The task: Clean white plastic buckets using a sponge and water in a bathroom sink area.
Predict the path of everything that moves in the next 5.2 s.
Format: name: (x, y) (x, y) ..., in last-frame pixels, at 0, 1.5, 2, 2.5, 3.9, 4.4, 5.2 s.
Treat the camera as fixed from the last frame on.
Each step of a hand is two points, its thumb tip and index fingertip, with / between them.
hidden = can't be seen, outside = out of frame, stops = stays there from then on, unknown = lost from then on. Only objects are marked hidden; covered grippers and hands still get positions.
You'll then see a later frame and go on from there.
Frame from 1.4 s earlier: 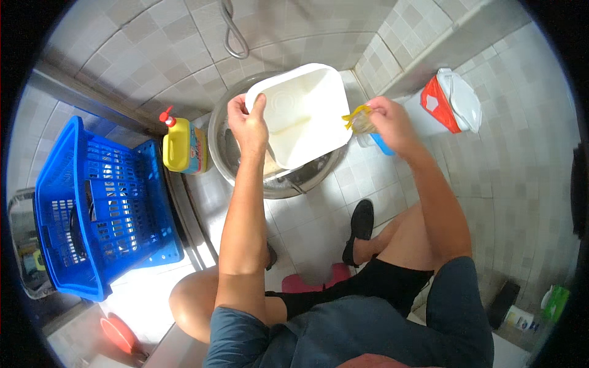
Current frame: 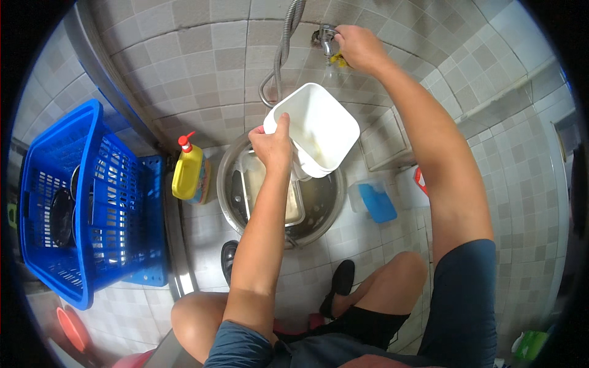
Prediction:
white plastic bucket with red label: (313, 129) (319, 162) (288, 168) (285, 166) (328, 153) (363, 216) (315, 195)
yellow-edged sponge: (339, 61) (390, 192) (389, 218) hidden hidden hidden (363, 198)
left hand: (284, 116)/(266, 128) (276, 148)/(265, 142) (248, 163)/(251, 153) (255, 154)/(251, 153) (326, 217)/(349, 198) (343, 274)/(360, 273) (281, 233)/(307, 217)
right hand: (335, 36)/(338, 38) (395, 169)/(388, 170) (397, 197)/(394, 202) (395, 200)/(393, 203) (391, 205)/(391, 208) (390, 206)/(390, 203) (368, 188)/(361, 183)

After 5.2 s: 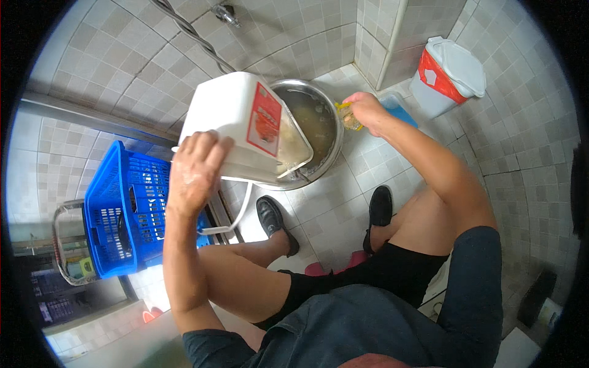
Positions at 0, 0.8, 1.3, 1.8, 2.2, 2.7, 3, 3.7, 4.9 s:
white plastic bucket with red label: (234, 124) (219, 127) (226, 128) (242, 125) (241, 126) (244, 130) (242, 127) (242, 109) (268, 74)
yellow-edged sponge: (349, 116) (317, 126) (244, 108) (280, 103) (289, 120) (307, 144) (313, 145) (319, 130) (316, 114)
left hand: (221, 161)/(231, 142) (222, 163)/(226, 148) (256, 164)/(263, 150) (255, 155)/(260, 143) (221, 142)/(222, 122) (198, 130)/(194, 123) (198, 133)/(199, 127) (201, 132)/(212, 127) (256, 121)/(259, 122)
right hand: (348, 104)/(341, 102) (311, 120)/(309, 122) (253, 124)/(247, 111) (278, 128)/(278, 107) (283, 137)/(279, 127) (320, 134)/(309, 133) (331, 135)/(320, 130) (335, 127)/(330, 118) (308, 122)/(317, 104)

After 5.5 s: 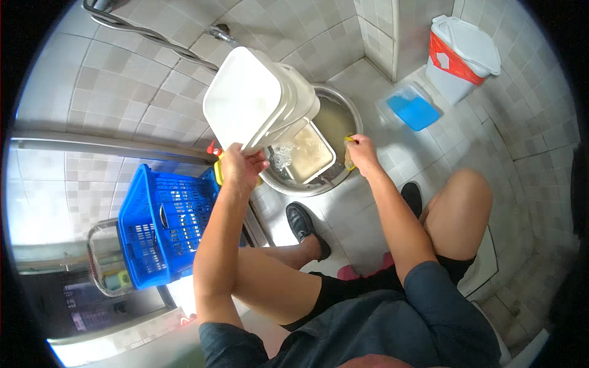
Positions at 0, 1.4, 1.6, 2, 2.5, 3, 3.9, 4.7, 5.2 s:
white plastic bucket with red label: (259, 100) (259, 109) (265, 102) (272, 104) (273, 104) (277, 108) (295, 121) (303, 159) (299, 121)
yellow-edged sponge: (350, 154) (297, 117) (306, 112) (307, 113) (313, 122) (311, 104) (329, 74) (300, 126) (356, 107)
left hand: (241, 142)/(255, 141) (255, 145)/(268, 148) (261, 141)/(273, 143) (263, 141)/(277, 142) (255, 136)/(271, 135) (268, 142)/(283, 140) (268, 155)/(275, 163) (274, 155)/(272, 138) (255, 140)/(248, 133)
right hand: (346, 142)/(344, 141) (297, 132)/(297, 115) (301, 127)/(305, 111) (295, 135)/(302, 118) (311, 127)/(309, 118) (285, 132)/(311, 99) (330, 82)/(322, 80) (315, 124)/(303, 123) (345, 111)/(346, 103)

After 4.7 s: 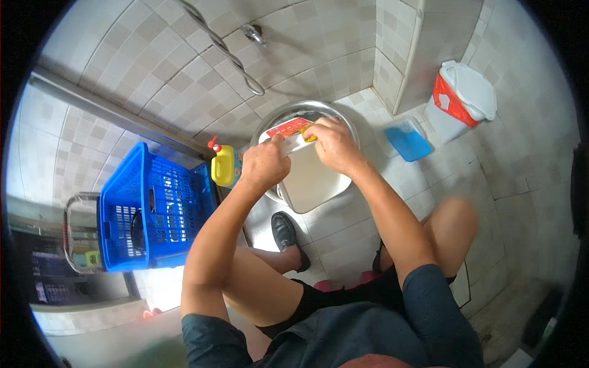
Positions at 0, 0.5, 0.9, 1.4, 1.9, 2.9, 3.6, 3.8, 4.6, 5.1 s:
white plastic bucket with red label: (306, 167) (308, 131) (310, 138) (312, 171) (287, 136) (274, 137) (281, 159) (283, 159) (277, 141) (283, 160)
yellow-edged sponge: (310, 135) (362, 129) (358, 124) (327, 110) (326, 103) (346, 154) (359, 130) (362, 127) (333, 166) (302, 142)
left hand: (280, 158)/(279, 142) (265, 140)/(257, 133) (278, 142)/(279, 155) (281, 146)/(264, 128) (245, 132)/(245, 139) (230, 142)/(242, 142) (235, 142)/(242, 134) (236, 138)/(243, 129) (235, 140)/(231, 125) (253, 144)/(252, 130)
right hand: (324, 136)/(313, 133) (351, 131)/(353, 124) (350, 117)/(357, 114) (334, 117)/(329, 111) (320, 109)/(323, 104) (353, 142)/(348, 141) (367, 117)/(360, 115) (370, 114)/(361, 110) (341, 156)/(335, 153) (307, 163)/(300, 146)

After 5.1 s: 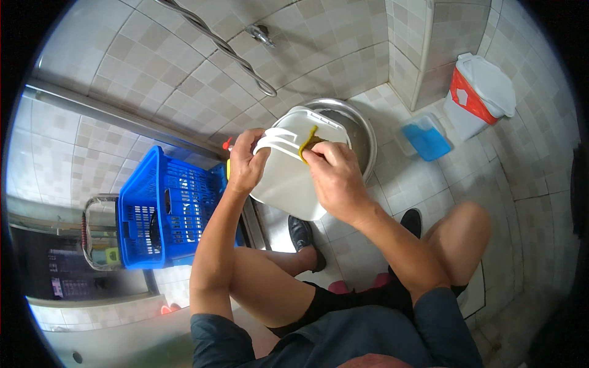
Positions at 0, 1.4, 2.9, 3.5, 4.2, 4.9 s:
white plastic bucket with red label: (294, 164) (285, 130) (269, 152) (269, 158) (284, 172) (283, 161)
yellow-edged sponge: (311, 147) (347, 147) (353, 144) (336, 131) (292, 138) (287, 140)
left hand: (263, 149)/(262, 133) (247, 150)/(235, 141) (252, 171)/(253, 159) (261, 174)/(263, 160) (268, 179)/(279, 164) (257, 170)/(259, 152)
right hand: (316, 168)/(309, 152) (356, 145)/(348, 140) (356, 145)/(356, 143) (334, 122)/(331, 125) (302, 145)/(290, 141) (292, 176)/(277, 150)

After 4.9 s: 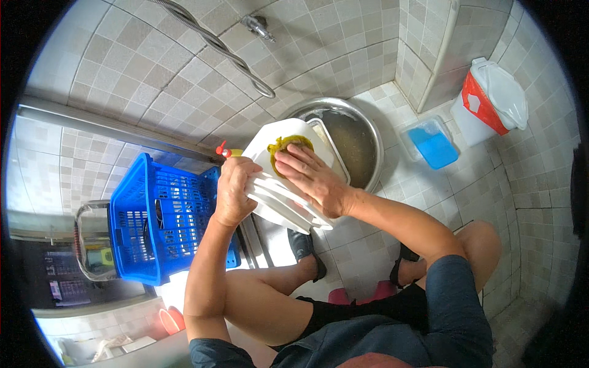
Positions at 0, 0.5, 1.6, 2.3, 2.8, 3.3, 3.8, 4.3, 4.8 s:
white plastic bucket with red label: (285, 177) (296, 180) (280, 181) (268, 178) (257, 156) (262, 161) (258, 161) (259, 166) (268, 174)
yellow-edged sponge: (290, 154) (270, 142) (301, 133) (286, 158) (302, 144) (324, 119) (317, 128) (310, 133) (347, 157)
left hand: (256, 185)/(259, 168) (292, 206)/(299, 193) (245, 169)/(239, 164) (230, 165)/(228, 158) (222, 173)/(220, 160) (228, 172)/(228, 163) (227, 164)/(234, 160) (222, 167)/(228, 161) (235, 165)/(239, 163)
right hand: (296, 194)/(279, 165) (277, 162)/(265, 152) (293, 171)/(290, 141) (292, 188)/(279, 166) (302, 185)/(294, 144) (314, 151)/(306, 122) (319, 146)/(305, 126) (311, 155)/(297, 135) (348, 157)/(347, 157)

